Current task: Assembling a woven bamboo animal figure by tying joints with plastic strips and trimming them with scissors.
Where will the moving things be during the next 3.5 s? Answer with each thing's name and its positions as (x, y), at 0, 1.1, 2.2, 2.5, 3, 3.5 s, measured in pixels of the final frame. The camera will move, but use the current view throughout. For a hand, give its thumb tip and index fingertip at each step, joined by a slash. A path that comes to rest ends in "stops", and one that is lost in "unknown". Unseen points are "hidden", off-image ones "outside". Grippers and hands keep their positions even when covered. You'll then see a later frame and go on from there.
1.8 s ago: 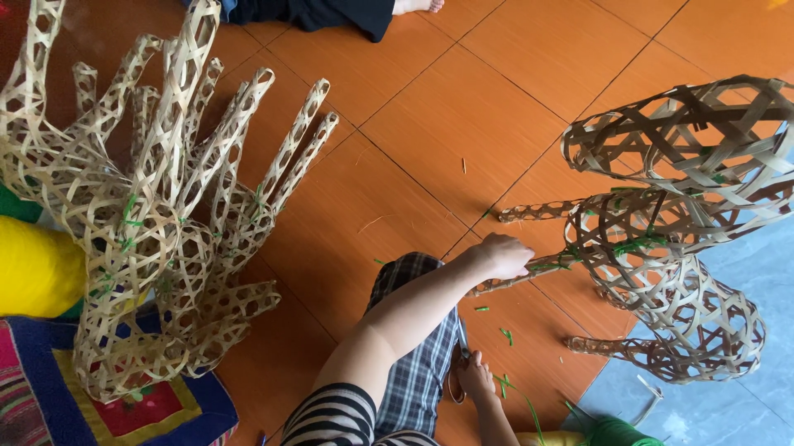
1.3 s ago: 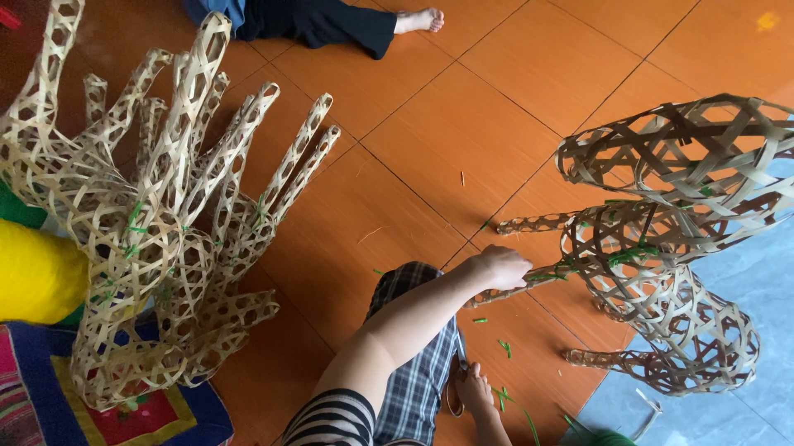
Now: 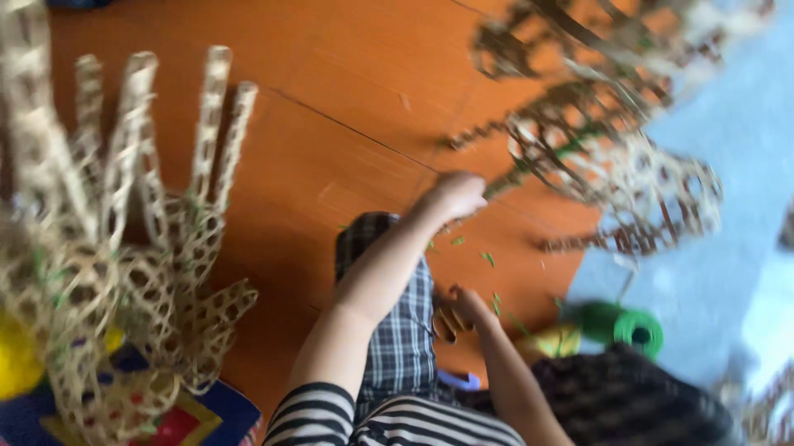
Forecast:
woven bamboo animal figure with legs and green ties: (602, 142) (552, 152) (601, 173) (601, 173) (460, 36) outside
left hand: (484, 205)/(474, 199) (487, 194)/(483, 187) (456, 195)/(452, 169) (485, 201)/(475, 162) (393, 118)/(383, 102) outside
right hand: (445, 302)/(453, 292) (556, 240)/(563, 237) (537, 275)/(546, 282) (470, 289)/(474, 298) (455, 293)/(453, 294) (438, 286)/(439, 287)

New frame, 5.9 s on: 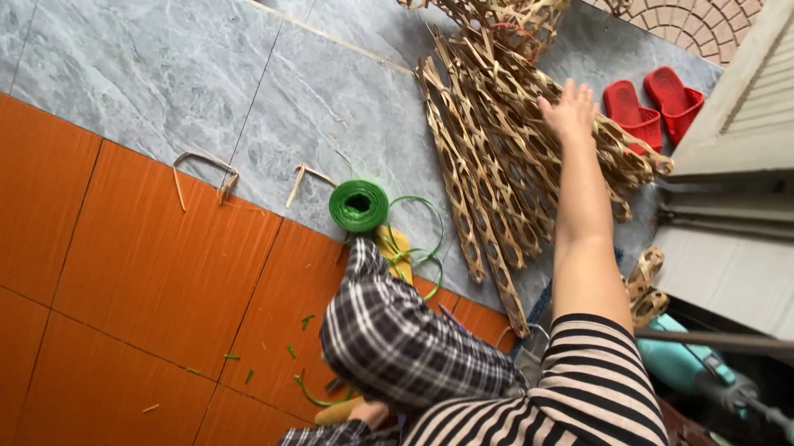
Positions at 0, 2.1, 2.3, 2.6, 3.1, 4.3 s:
legless woven bamboo animal bodies: (496, 19) outside outside (557, 7) outside (136, 308)
yellow-handled scissors: (359, 408) (359, 408) (359, 408) (359, 408) (359, 408) (346, 328)
right hand: (539, 96)/(573, 76) (512, 75)/(543, 49) (519, 90)/(549, 68) (515, 96)/(537, 81) (370, 48)/(364, 31) (381, 273)/(367, 269)

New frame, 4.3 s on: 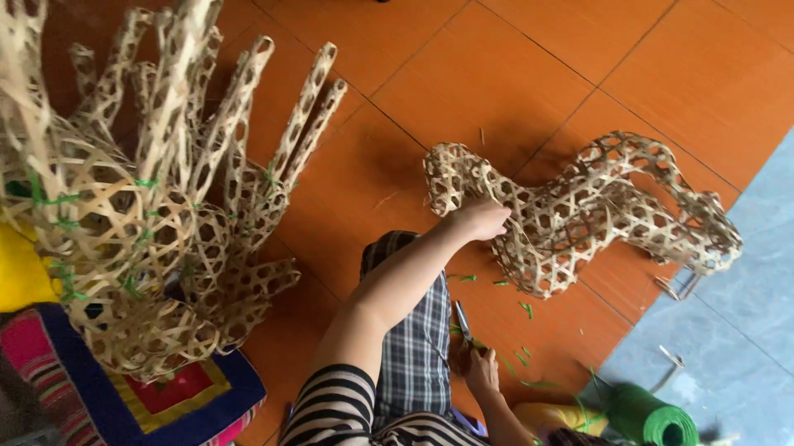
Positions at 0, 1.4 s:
left hand: (501, 232)/(492, 224) (502, 259)/(514, 257)
right hand: (465, 362)/(469, 347) (458, 337)/(457, 342)

